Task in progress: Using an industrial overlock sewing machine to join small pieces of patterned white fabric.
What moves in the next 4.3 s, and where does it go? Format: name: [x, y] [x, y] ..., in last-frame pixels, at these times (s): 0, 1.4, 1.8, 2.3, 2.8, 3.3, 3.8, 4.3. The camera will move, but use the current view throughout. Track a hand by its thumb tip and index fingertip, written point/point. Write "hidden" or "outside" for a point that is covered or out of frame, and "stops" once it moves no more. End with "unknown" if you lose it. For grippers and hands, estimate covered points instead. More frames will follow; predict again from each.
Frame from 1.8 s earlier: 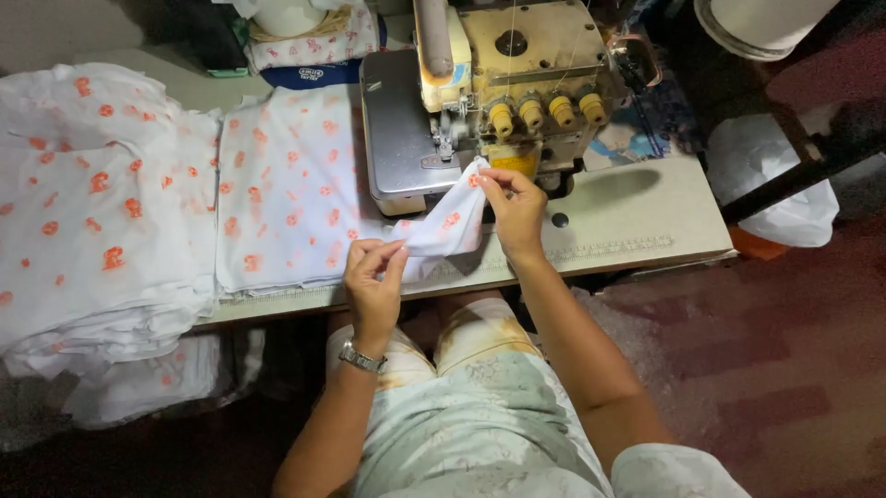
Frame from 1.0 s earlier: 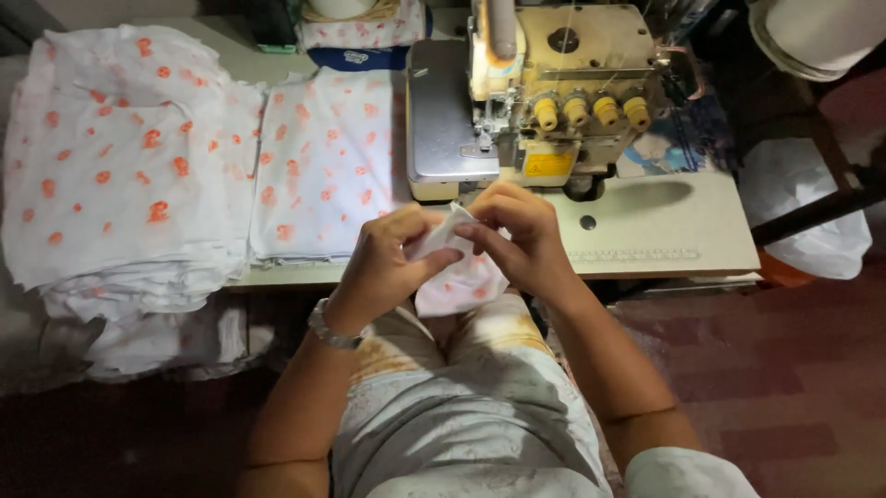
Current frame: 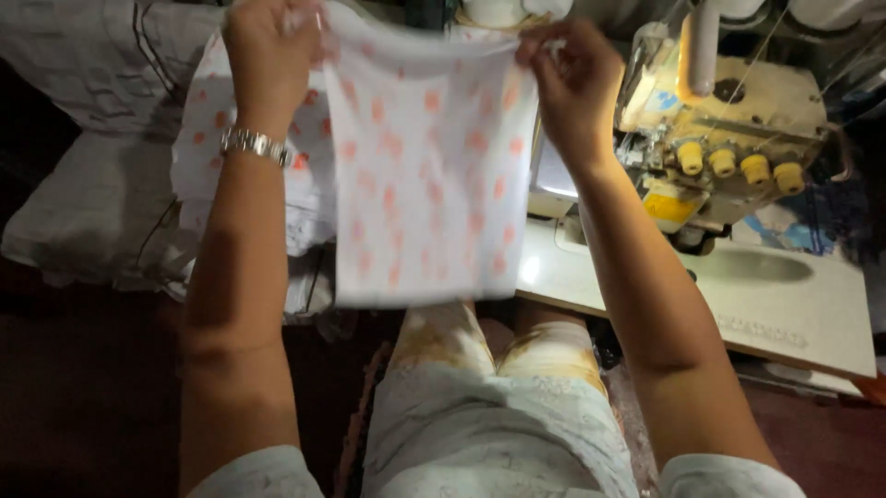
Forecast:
white fabric piece with orange print: hidden [262, 101] [258, 99] [251, 92] [250, 96] [254, 95] [246, 92] [249, 86]
left hand: [307, 12]/[300, 48] [311, 189]/[318, 181] [311, 170]/[303, 168] [299, 164]/[295, 156] [304, 165]/[294, 151] [297, 165]/[299, 157] [294, 162]/[292, 140] [312, 172]/[290, 122]
right hand: [533, 50]/[530, 48] [412, 215]/[399, 212] [349, 181]/[345, 174] [308, 162]/[301, 128] [316, 173]/[316, 164] [326, 166]/[321, 155] [306, 161]/[291, 140] [317, 155]/[307, 149]

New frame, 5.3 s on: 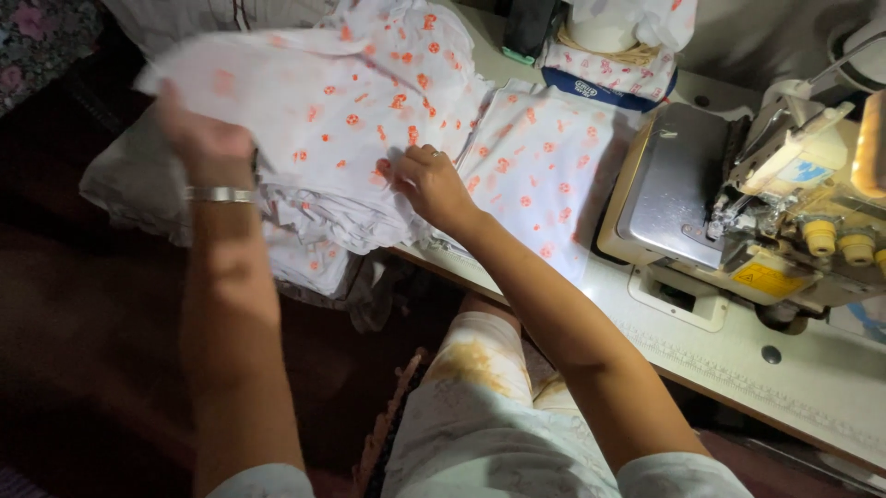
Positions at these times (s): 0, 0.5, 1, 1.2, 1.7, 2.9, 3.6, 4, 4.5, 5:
white fabric piece with orange print: [270, 86] [296, 60] [326, 30] [352, 73] [362, 87] [359, 82] [360, 84] [368, 79] [373, 90] [342, 69]
right hand: [384, 170]/[400, 180] [401, 189]/[405, 185] [407, 185]/[406, 182] [406, 189]/[403, 185] [407, 188]/[409, 183] [394, 147]/[395, 144] [389, 140]/[395, 137] [418, 146]/[419, 128] [410, 155]/[409, 150] [392, 132]/[387, 98]

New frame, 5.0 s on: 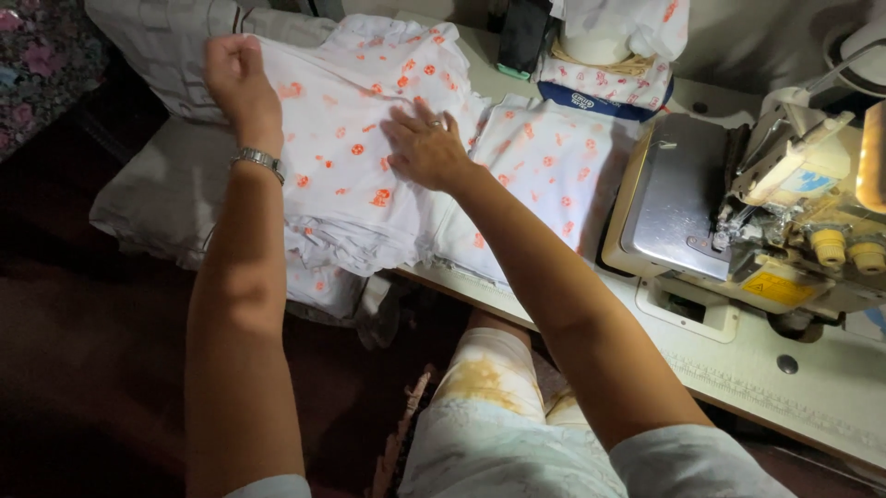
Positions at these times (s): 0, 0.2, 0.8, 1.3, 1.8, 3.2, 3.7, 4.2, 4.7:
white fabric piece with orange print: [339, 97] [295, 70] [284, 135] [266, 239] [546, 321] [691, 353] [657, 314] [639, 307] [668, 322]
left hand: [247, 46]/[249, 43] [171, 31]/[172, 23] unknown
right hand: [390, 157]/[385, 123] [386, 161]/[391, 105] [377, 153]/[399, 104] [393, 187]/[375, 160] [549, 274]/[583, 253] [668, 368]/[666, 355] [645, 373]/[653, 372] [675, 357]/[675, 358] [828, 413]/[832, 425]

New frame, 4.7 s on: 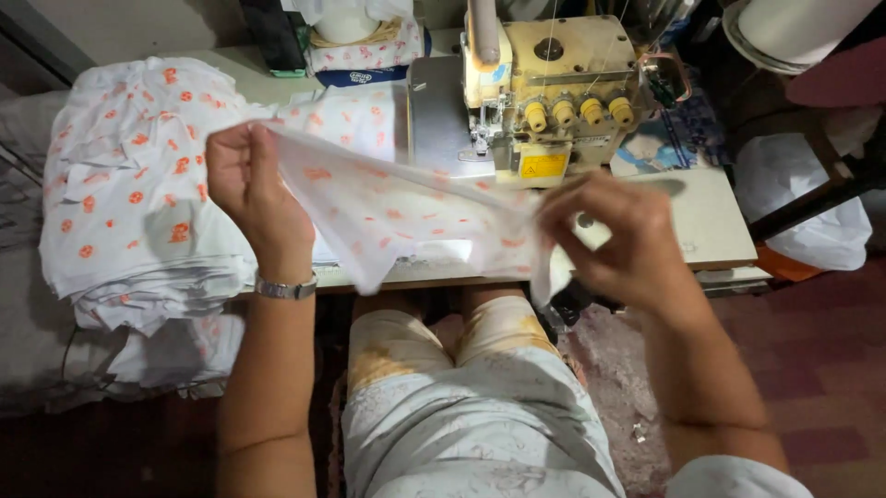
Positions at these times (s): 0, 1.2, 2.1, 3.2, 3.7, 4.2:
white fabric piece with orange print: [401, 214] [438, 223] [442, 222] [451, 225] [450, 232] [447, 239]
left hand: [252, 128]/[257, 134] [466, 131]/[467, 128] [466, 132]/[468, 131] [473, 139]/[476, 140] [476, 140]/[479, 140] [477, 159]/[473, 160]
right hand: [538, 228]/[534, 234] [480, 219]/[503, 198] [479, 195]/[483, 193] [483, 201]/[491, 198] [481, 210]/[489, 208] [479, 219]/[489, 218]

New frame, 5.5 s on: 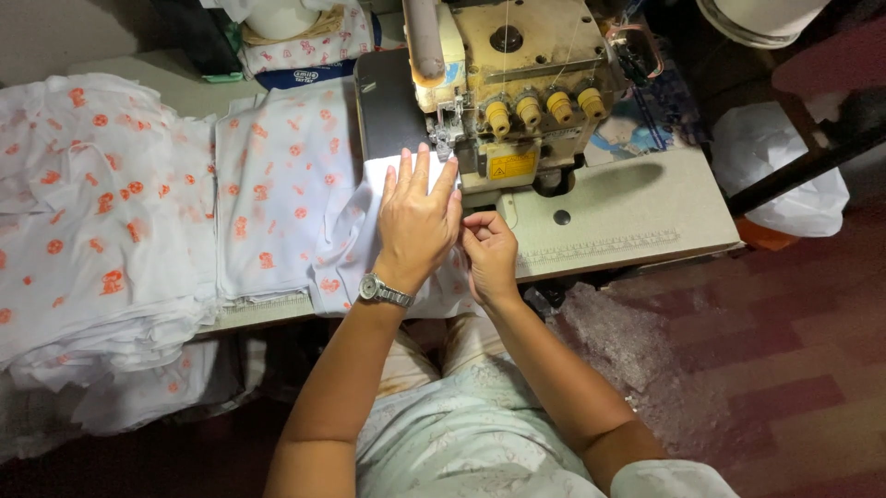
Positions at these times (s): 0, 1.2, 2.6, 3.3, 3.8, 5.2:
white fabric piece with orange print: [371, 242] [396, 250] [359, 236] [341, 260] [342, 244] [388, 272]
left hand: [457, 192]/[454, 160] [348, 277]/[331, 282] [329, 271]/[340, 272] [301, 270]/[298, 262] [324, 288]/[326, 275] [461, 388]/[452, 390]
right hand: [458, 224]/[466, 221] [425, 336]/[413, 330] [344, 279]/[333, 277] [323, 343]/[335, 346] [325, 291]/[328, 291] [440, 220]/[464, 208]

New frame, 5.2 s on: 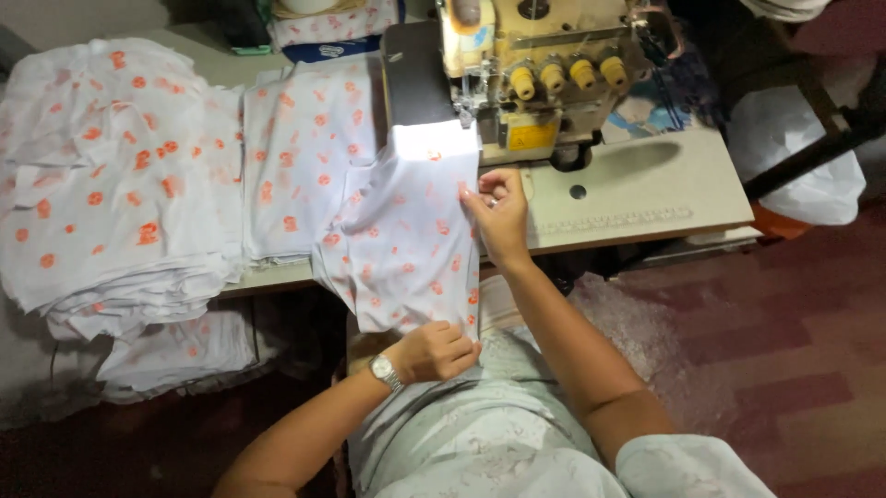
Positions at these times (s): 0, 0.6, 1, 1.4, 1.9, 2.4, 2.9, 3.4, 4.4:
white fabric piece with orange print: [413, 235] [416, 226] [414, 225] [414, 225] [415, 227] [414, 229] [415, 229] [418, 228] [429, 194]
left hand: [480, 348]/[471, 351] [483, 339]/[469, 344] [482, 336]/[469, 343] [481, 344]/[468, 350] [481, 353]/[467, 356] [473, 354]/[462, 357] [476, 356]/[467, 358] [474, 362]/[470, 362] [399, 201]/[400, 204]
right hand: [465, 187]/[488, 176] [470, 179]/[469, 180] [467, 166]/[465, 170] [466, 165]/[463, 174] [461, 190]/[461, 189] [461, 244]/[465, 239] [474, 257]/[475, 253] [481, 257]/[492, 254] [478, 262]/[476, 259]

